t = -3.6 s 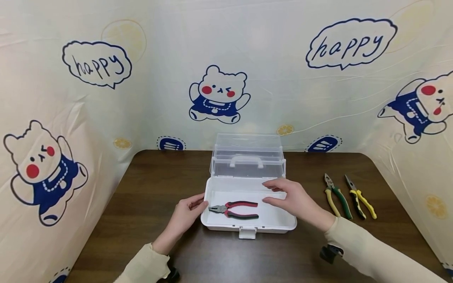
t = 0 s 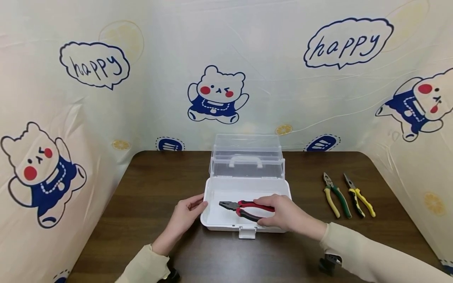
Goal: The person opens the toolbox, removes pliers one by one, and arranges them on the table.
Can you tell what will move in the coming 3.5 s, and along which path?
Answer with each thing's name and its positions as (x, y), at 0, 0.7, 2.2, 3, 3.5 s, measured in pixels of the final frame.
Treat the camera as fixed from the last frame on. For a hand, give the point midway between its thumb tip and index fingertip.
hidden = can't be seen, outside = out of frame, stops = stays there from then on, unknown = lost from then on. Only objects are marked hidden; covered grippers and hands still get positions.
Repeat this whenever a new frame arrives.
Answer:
red and black pliers: (243, 209) (275, 196) (309, 182) (305, 186) (309, 186)
right hand: (249, 213) (280, 202) (310, 192) (305, 199) (306, 200)

